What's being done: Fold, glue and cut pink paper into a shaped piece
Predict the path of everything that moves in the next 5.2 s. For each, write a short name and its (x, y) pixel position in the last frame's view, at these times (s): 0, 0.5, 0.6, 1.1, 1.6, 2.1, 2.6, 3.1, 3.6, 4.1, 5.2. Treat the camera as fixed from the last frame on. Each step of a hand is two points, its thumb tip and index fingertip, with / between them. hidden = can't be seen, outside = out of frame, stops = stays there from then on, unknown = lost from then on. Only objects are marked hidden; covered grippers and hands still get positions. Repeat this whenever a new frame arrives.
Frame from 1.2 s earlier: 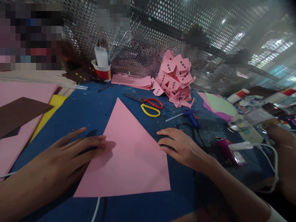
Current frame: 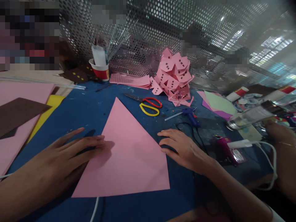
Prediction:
left hand: (93, 160)/(110, 150) (94, 161)/(110, 150) (93, 163)/(110, 150) (93, 162)/(109, 151) (93, 161)/(110, 150) (98, 163)/(109, 153) (94, 160)/(110, 154) (93, 158)/(107, 157) (90, 158)/(109, 154) (93, 160)/(105, 160) (96, 160)/(108, 155)
right hand: (165, 149)/(160, 147) (168, 150)/(163, 151) (168, 150)/(162, 150) (170, 152)/(166, 154) (172, 153)/(167, 155) (178, 152)/(168, 154) (144, 127)/(137, 123) (135, 122)/(131, 117) (130, 118)/(128, 111) (131, 119)/(130, 113) (140, 125)/(137, 122)

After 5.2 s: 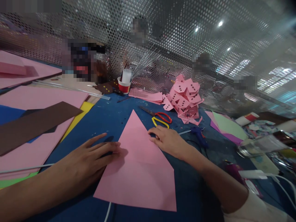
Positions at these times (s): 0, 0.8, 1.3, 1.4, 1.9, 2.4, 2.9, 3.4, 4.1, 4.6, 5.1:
left hand: (112, 164)/(123, 162) (109, 162)/(123, 161) (111, 165)/(121, 162) (111, 166)/(122, 162) (111, 163)/(122, 161) (110, 163)/(123, 161) (110, 163)/(122, 161) (111, 164)/(121, 162) (112, 164)/(124, 158) (111, 164)/(124, 160) (106, 161)/(125, 157)
right hand: (152, 138)/(149, 134) (144, 132)/(143, 127) (140, 126)/(141, 120) (140, 126)/(140, 120) (138, 125)/(139, 117) (137, 123)/(138, 116) (135, 119)/(136, 113) (133, 117)/(133, 111) (135, 119)/(136, 116) (141, 124)/(139, 122) (145, 130)/(144, 129)

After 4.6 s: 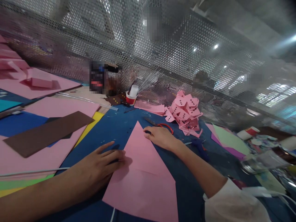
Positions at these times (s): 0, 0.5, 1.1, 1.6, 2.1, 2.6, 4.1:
pointed pink paper sheet: (143, 176) (142, 175) (141, 168) (143, 174) (142, 173) (143, 173) (144, 169)
left hand: (117, 172)/(129, 168) (113, 168)/(130, 165) stops
right hand: (145, 134)/(144, 132) (149, 140)/(147, 139) (153, 149)/(152, 148) (159, 159)/(158, 158) (169, 173)/(166, 170) (177, 183)/(171, 181) (171, 209)/(170, 200)

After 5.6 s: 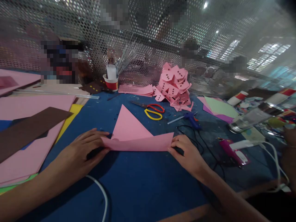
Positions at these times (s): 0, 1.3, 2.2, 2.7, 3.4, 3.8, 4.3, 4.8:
left hand: (109, 150)/(111, 145) (101, 154)/(106, 152) (122, 185)/(127, 157) (121, 189)/(127, 156) stops

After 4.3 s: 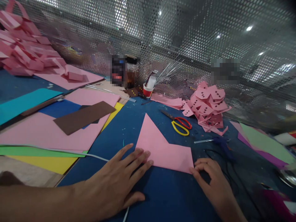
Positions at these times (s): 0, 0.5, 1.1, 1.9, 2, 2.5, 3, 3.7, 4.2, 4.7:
right hand: (192, 168)/(195, 173) (191, 169)/(196, 173) (190, 169)/(195, 174) (159, 163)/(159, 167) (158, 163)/(159, 166) (158, 164)/(159, 165) (168, 167)/(166, 166) (183, 172)/(178, 169) (192, 174)/(185, 171) (197, 175)/(191, 172)

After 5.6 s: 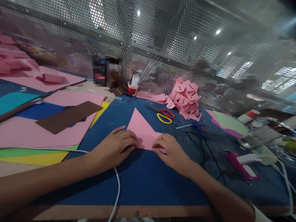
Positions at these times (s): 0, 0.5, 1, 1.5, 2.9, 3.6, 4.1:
left hand: (134, 145)/(139, 146) (139, 144)/(138, 144) (136, 143)/(137, 144) (139, 144)/(137, 142) (126, 144)/(134, 137) (120, 143)/(130, 136) (116, 140)/(130, 135)

